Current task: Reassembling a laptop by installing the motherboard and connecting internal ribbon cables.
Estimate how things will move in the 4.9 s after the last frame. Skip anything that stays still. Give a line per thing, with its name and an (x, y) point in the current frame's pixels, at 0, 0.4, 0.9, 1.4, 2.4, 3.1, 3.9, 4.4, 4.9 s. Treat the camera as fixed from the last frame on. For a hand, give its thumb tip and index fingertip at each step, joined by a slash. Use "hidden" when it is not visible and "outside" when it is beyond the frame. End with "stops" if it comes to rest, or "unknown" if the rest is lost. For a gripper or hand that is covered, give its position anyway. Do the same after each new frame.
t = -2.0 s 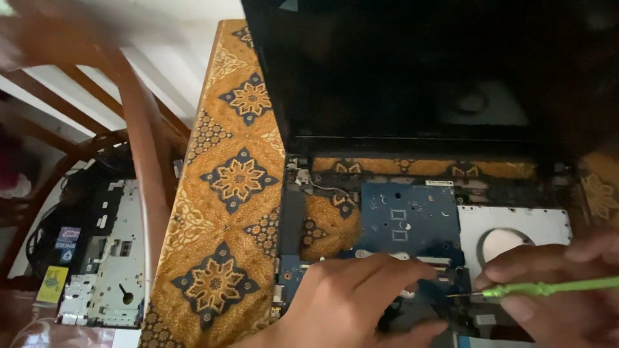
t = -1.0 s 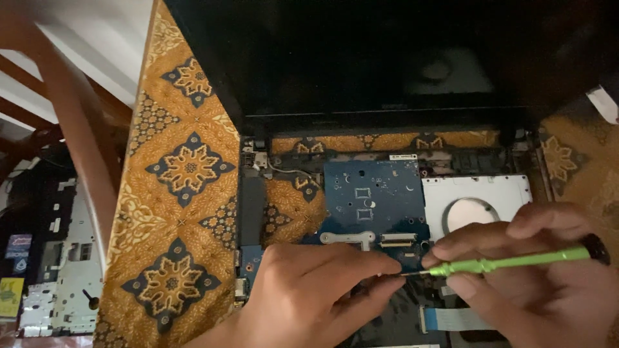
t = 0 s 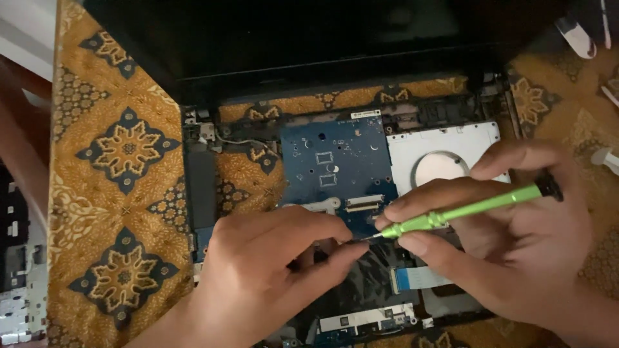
green precision screwdriver: (466, 210) (473, 194) (420, 188) (362, 185) (386, 211) (373, 238) (256, 272) (259, 269) (280, 269)
tiny screw: (354, 241) (327, 236) (295, 231) (266, 226) (270, 226) hidden hidden hidden hidden
left hand: (354, 253)/(350, 237) (275, 223)/(279, 205) (223, 233)/(219, 229) (232, 231)/(246, 226) (254, 236)/(255, 226) (254, 233)/(247, 230) (152, 318)/(168, 284) (144, 317)/(138, 284) (199, 332)/(161, 251)
right hand: (417, 238)/(464, 176) (434, 212)/(417, 185) (394, 208)/(379, 177) (330, 212)/(317, 181) (337, 230)/(323, 193) (319, 256)/(297, 220) (264, 299)/(236, 224) (270, 294)/(238, 223) (286, 296)/(250, 245)

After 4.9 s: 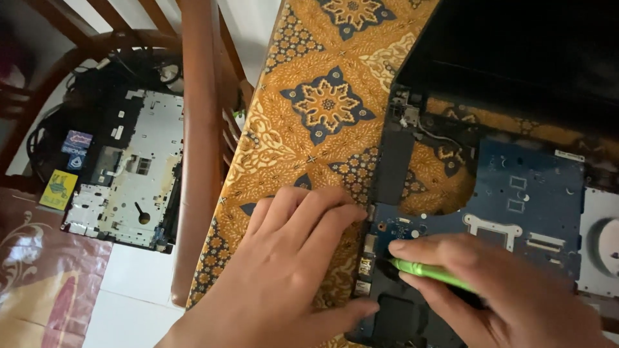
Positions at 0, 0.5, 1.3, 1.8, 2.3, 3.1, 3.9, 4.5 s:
green precision screwdriver: (430, 273) (414, 251) (412, 264) (424, 267) (425, 264) (433, 282) (417, 266) (411, 283)
left hand: (381, 305)/(362, 213) (376, 334)/(377, 208) (381, 331)/(377, 207) (381, 333)/(365, 205) (380, 332)/(366, 213) (378, 335)/(363, 216) (377, 336)/(364, 213) (378, 332)/(369, 215)
right hand: (423, 300)/(406, 237) (414, 289)/(398, 202) (426, 289)/(410, 226) (422, 299)/(444, 232) (453, 267)/(409, 235) (458, 269)/(402, 247) (408, 286)/(427, 240) (430, 277)/(381, 249)

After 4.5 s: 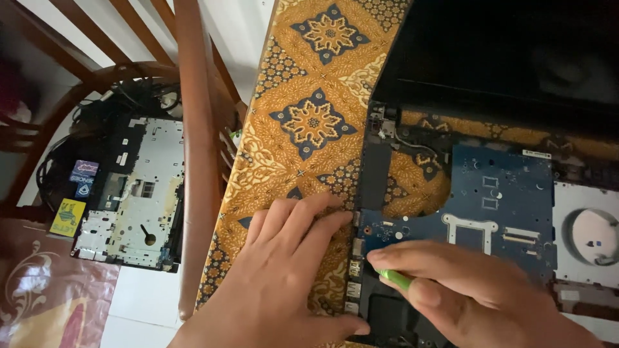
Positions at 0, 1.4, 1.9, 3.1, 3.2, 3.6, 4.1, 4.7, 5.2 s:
green precision screwdriver: (398, 279) (598, 264) outside outside outside outside (515, 262) (403, 236) (400, 247)
left hand: (368, 325)/(353, 217) (427, 331)/(386, 220) (428, 294)/(372, 221) (538, 269)/(529, 175) (540, 268)/(532, 175) (537, 259)/(535, 181) (397, 56)/(388, 18) (382, 64)/(393, 62) (385, 70)/(385, 70)
right hand: (412, 271)/(370, 250) (582, 263)/(582, 254) outside outside outside outside (502, 288)/(480, 242) (407, 260)/(381, 237) (402, 263)/(373, 249)

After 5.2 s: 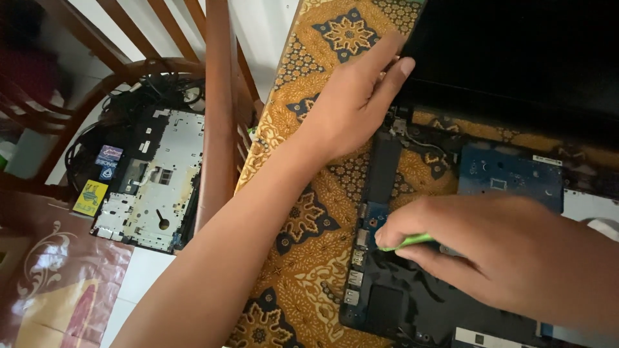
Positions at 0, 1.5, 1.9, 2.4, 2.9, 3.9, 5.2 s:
green precision screwdriver: (411, 241) outside outside outside outside outside hidden
tiny screw: hidden hidden hidden outside outside (543, 241) hidden
left hand: (409, 67)/(408, 69) (412, 81)/(398, 46) (458, 84)/(434, 22) (428, 98)/(440, 28) (426, 105)/(431, 35) (564, 258)/(567, 234) (548, 282)/(506, 289)
right hand: (413, 257)/(384, 241) outside outside outside outside outside unknown

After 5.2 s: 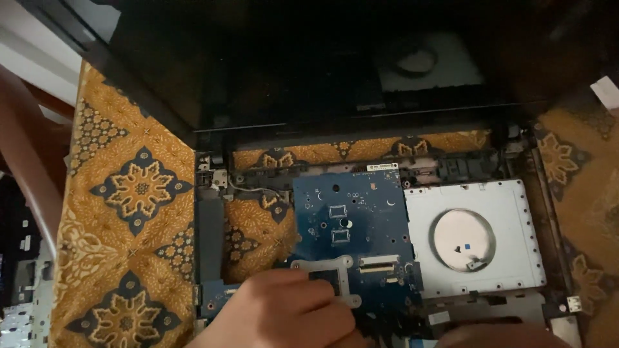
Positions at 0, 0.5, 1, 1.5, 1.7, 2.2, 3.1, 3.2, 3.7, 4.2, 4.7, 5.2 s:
green precision screwdriver: hidden hidden hidden (477, 334) (477, 339) (477, 339) (482, 330) (479, 331) (462, 313) (477, 164) (443, 160) (432, 156)
left hand: (381, 332)/outside (371, 333)/(334, 342) (380, 329)/(343, 347) (391, 341)/(337, 345) outside/(338, 346) outside/(339, 347) outside outside (401, 344)/(364, 330) (444, 208)/(401, 223) (397, 189)/(409, 175) (383, 183)/(403, 175)

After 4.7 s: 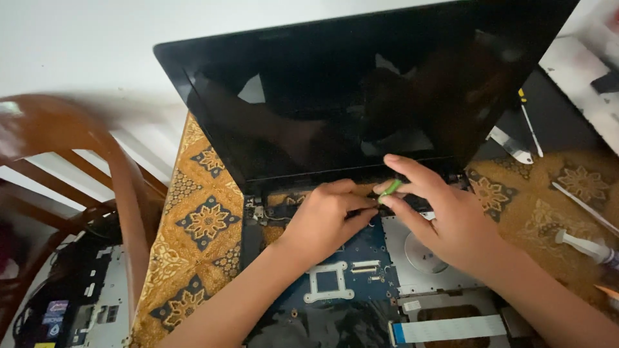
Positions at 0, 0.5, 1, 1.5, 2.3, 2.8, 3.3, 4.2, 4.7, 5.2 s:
left hand: (371, 213)/(379, 205) (363, 212)/(377, 206) (358, 208)/(379, 207) (345, 207)/(355, 197) (353, 204)/(362, 196) stops
right hand: (391, 208)/(391, 159) (390, 212)/(388, 168) (391, 210)/(389, 171) (389, 212)/(389, 168) (389, 209)/(396, 161) (380, 207)/(383, 153) (387, 207)/(394, 154) (381, 206)/(392, 203) (388, 213)/(380, 190) (384, 213)/(387, 207)

